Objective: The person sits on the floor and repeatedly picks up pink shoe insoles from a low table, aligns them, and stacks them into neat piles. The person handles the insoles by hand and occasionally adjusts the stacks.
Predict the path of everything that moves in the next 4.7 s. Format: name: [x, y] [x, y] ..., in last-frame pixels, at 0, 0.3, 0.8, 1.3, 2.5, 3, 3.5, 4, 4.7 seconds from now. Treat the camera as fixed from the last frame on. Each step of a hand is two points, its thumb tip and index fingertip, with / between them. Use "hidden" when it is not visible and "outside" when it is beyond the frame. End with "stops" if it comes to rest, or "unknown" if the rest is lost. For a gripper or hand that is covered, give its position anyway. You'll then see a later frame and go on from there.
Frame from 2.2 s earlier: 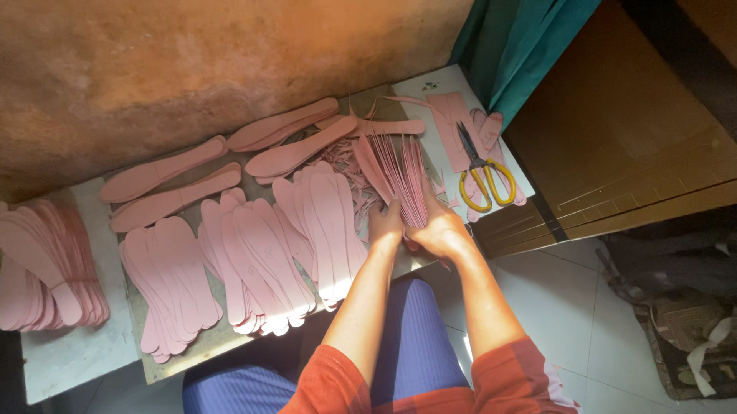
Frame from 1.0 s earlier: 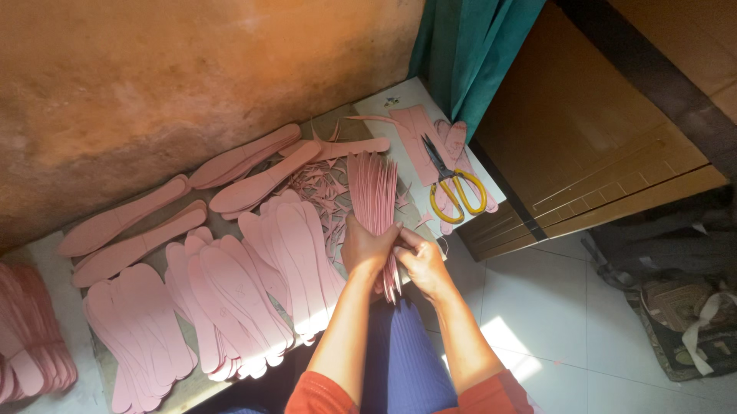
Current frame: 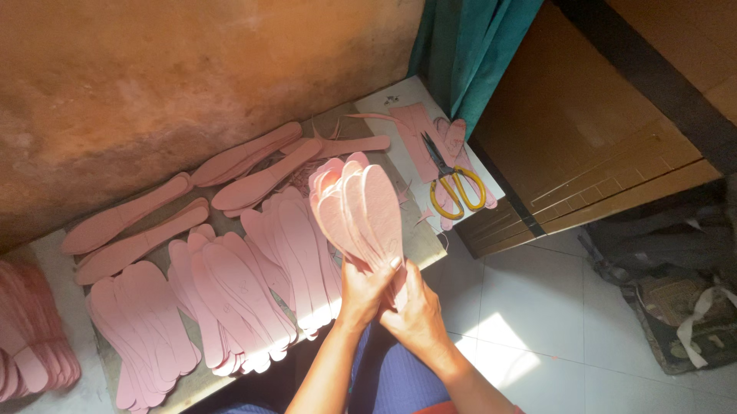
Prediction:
large bundle of pink insoles: [365, 224] [326, 282] [287, 318] [282, 333] [286, 385] [291, 379] [270, 373] [298, 372] [311, 347]
thin stack of pink insoles: hidden hidden hidden hidden hidden hidden [324, 383] [346, 347] [420, 201]
left hand: [397, 263]/[388, 243] [367, 334]/[360, 298] [322, 360]/[327, 329] [320, 384]/[323, 345] outside/[302, 376] outside/[307, 374] [303, 405]/[299, 371] outside/[323, 370] [343, 386]/[340, 356]
right hand: [380, 303]/[403, 255] [351, 378]/[373, 310] [378, 236]/[391, 197] [405, 332]/[415, 329] outside/[315, 412] outside/[325, 397] outside/[330, 390] [353, 399]/[342, 361] [431, 244]/[442, 217]

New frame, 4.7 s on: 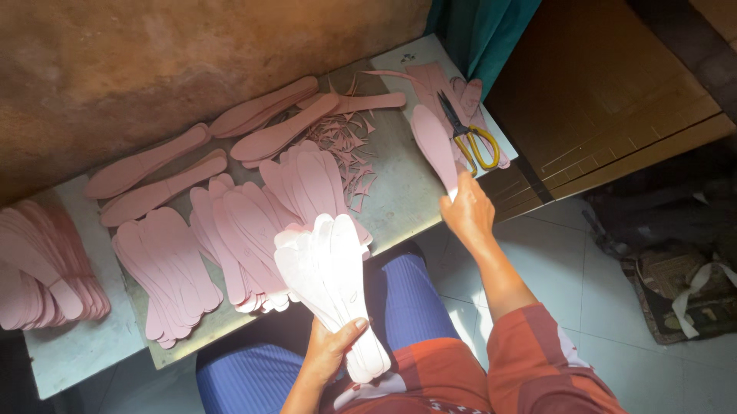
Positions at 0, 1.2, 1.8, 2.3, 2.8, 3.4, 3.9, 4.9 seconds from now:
large bundle of pink insoles: [329, 287] [350, 277] [338, 285] [339, 292] [350, 290] [329, 298] [308, 290] [331, 300]
thin stack of pink insoles: hidden hidden hidden hidden hidden [362, 305] [371, 265] [349, 211]
left hand: [361, 321]/[356, 298] [352, 298]/[352, 271] [349, 307]/[353, 282] [347, 310]/[349, 285] [362, 322]/[359, 293] [352, 325]/[349, 291] [342, 313]/[341, 301] [345, 330]/[344, 293]
right hand: [446, 197]/[458, 170] [359, 303]/[361, 274] [364, 310]/[375, 269] [358, 323]/[361, 289] [363, 309]/[365, 286] [374, 307]/[370, 287] [373, 269]/[384, 219] [354, 301]/[358, 287]

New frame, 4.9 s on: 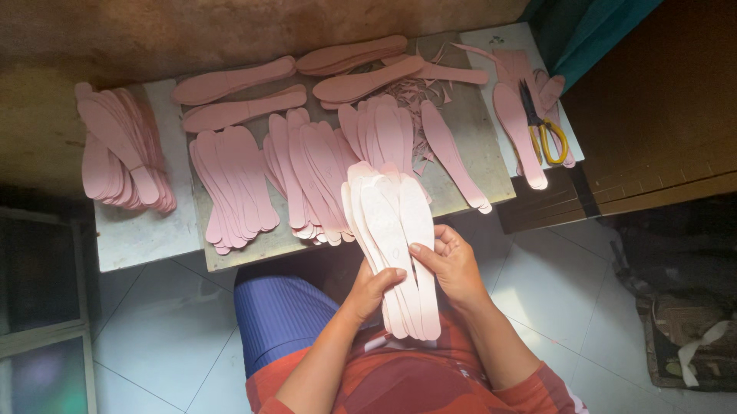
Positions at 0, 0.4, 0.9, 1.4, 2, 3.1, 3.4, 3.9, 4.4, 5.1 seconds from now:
large bundle of pink insoles: [391, 241] [387, 244] [381, 239] [389, 240] [400, 230] [371, 238] [375, 234] [365, 237] [365, 241] [369, 235]
thin stack of pink insoles: hidden hidden [424, 249] [525, 153] [524, 137] [524, 137] [524, 137] [524, 137] [524, 137] hidden
thin stack of pink insoles: hidden hidden hidden hidden hidden [458, 184] [452, 155] stops
thin stack of pink insoles: hidden hidden hidden hidden hidden hidden hidden [416, 251] [408, 249] [522, 129]
left hand: [402, 270]/[402, 240] [406, 275]/[400, 240] [403, 268]/[398, 241] [416, 273]/[411, 258] [428, 272]/[420, 238] [394, 270]/[389, 246] [399, 267]/[393, 242] [387, 269]/[383, 242] [389, 270]/[387, 246] [385, 259]/[391, 245]
right hand: [416, 246]/[420, 235] [397, 261]/[405, 234] [420, 251]/[413, 233] [523, 144]/[539, 128] [409, 258]/[417, 223] [447, 192]/[453, 176] [432, 188]/[453, 156] [412, 250]/[411, 232] [409, 245]/[406, 242] [519, 136]/[548, 96]

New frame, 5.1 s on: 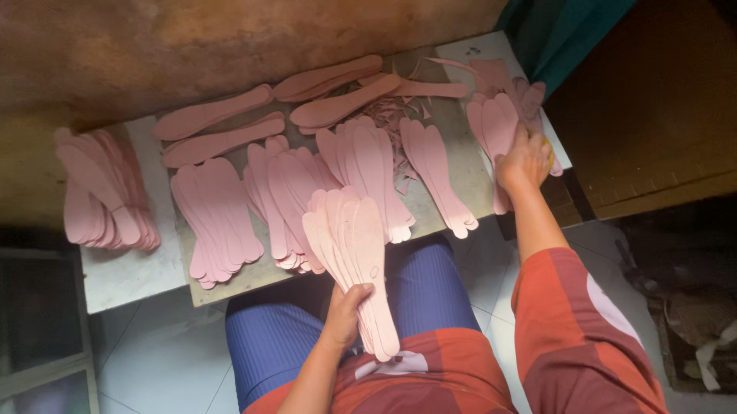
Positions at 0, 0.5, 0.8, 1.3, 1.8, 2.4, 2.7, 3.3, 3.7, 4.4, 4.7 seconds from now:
large bundle of pink insoles: [350, 262] [349, 263] [327, 270] [327, 269] [337, 270] [327, 265] [324, 267] [331, 262] [338, 264] [325, 264] [336, 259]
thin stack of pink insoles: [500, 144] [482, 157] [482, 157] [482, 157] hidden hidden hidden hidden hidden hidden hidden
thin stack of pink insoles: hidden hidden [385, 275] [367, 278] [505, 148] [484, 156] [484, 156] [484, 156] [484, 156] hidden hidden
thin stack of pink insoles: hidden hidden hidden hidden hidden [382, 268] [396, 251] [383, 259] [422, 175] [426, 180] [426, 180]
pink insole: hidden hidden hidden hidden hidden hidden hidden hidden hidden [479, 175] [492, 149]
left hand: [367, 286]/[374, 271] [368, 291]/[368, 267] [351, 298]/[350, 271] [360, 293]/[358, 275] [355, 289]/[370, 286] [360, 287]/[356, 267] [350, 287]/[348, 268] [363, 280]/[361, 264] [355, 286]/[363, 272] [354, 284]/[358, 277] [360, 278]/[366, 276]
right hand: [497, 150]/[523, 109] [377, 274]/[377, 261] [388, 272]/[382, 258] [375, 286]/[371, 280] [505, 141]/[506, 136] [384, 268]/[382, 261] [388, 249]/[387, 241] [378, 260]/[386, 253] [411, 193]/[429, 167] [484, 160]/[486, 149] [470, 178]/[515, 131]

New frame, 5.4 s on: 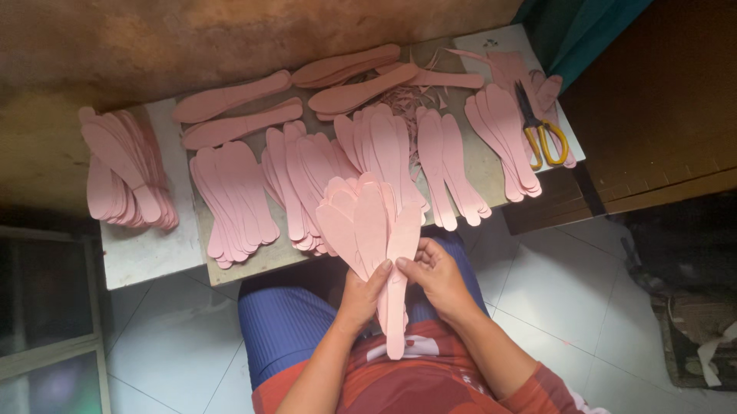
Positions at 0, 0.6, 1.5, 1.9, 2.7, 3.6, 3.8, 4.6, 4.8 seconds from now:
thin stack of pink insoles: [401, 270] [404, 283] [448, 170] [448, 170] hidden hidden hidden hidden hidden
thin stack of pink insoles: hidden hidden hidden [403, 267] [457, 191] [445, 172] [445, 172] hidden hidden
pink insole: hidden hidden hidden hidden hidden [398, 259] [416, 258] [460, 175] [497, 146]
left hand: [387, 264]/[388, 251] [399, 281]/[387, 250] [394, 272]/[381, 250] [387, 273]/[376, 244] [384, 264]/[381, 250] [383, 260]/[378, 245] [371, 266]/[376, 248] [350, 255]/[384, 256] [363, 251]/[378, 250]
right hand: [401, 259]/[403, 244] [401, 256]/[401, 247] [445, 164]/[468, 139] [403, 256]/[403, 248] [459, 180]/[459, 176] [402, 251]/[400, 243] [421, 245]/[412, 241] [461, 158]/[455, 158] [497, 124]/[495, 124]

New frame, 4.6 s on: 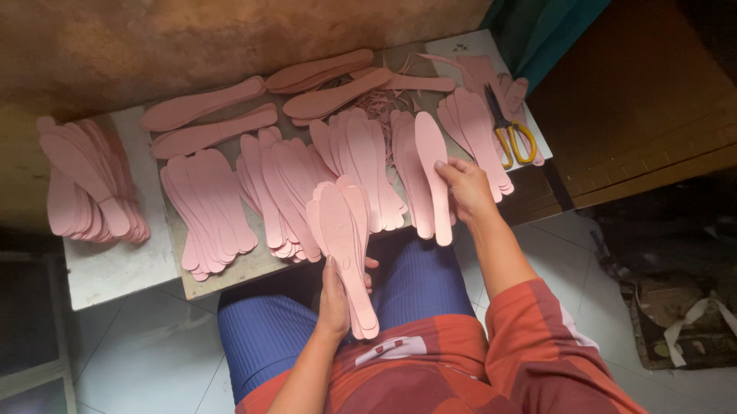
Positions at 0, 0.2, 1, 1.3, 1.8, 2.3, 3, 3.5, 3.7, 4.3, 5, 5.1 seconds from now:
large bundle of pink insoles: [343, 247] [339, 242] [344, 251] [344, 251] [359, 253] [348, 252] [347, 256] [350, 251] [345, 250] [354, 259] [368, 260] [354, 262]
pink insole: [435, 176] [469, 147] [465, 151] [465, 151] [465, 151] [465, 151] hidden hidden hidden hidden hidden hidden
pink insole: hidden hidden [388, 260] [410, 238] [418, 178] [418, 178] hidden hidden hidden hidden hidden hidden
thin stack of pink insoles: hidden hidden hidden hidden hidden [391, 268] [431, 184] [419, 178] stops
thin stack of pink insoles: hidden hidden hidden hidden hidden hidden hidden hidden [379, 259] [392, 269] stops
left hand: [330, 259]/[365, 259] [343, 255]/[359, 253] [347, 268]/[358, 254] [358, 267]/[351, 250] [373, 277]/[360, 251] [366, 271]/[352, 250] [343, 264]/[358, 255] [363, 263]/[356, 248] [369, 266]/[355, 248] [367, 275]/[355, 252] stops
right hand: [436, 159]/[430, 159] [468, 126]/[467, 126] [392, 251]/[381, 244] [411, 225]/[413, 212] [368, 260]/[371, 242] [382, 258]/[382, 249] [434, 170]/[432, 167] [452, 168]/[456, 148] [379, 270]/[379, 254] [393, 266]/[387, 258] [386, 272]/[381, 262] [389, 267]/[384, 260]

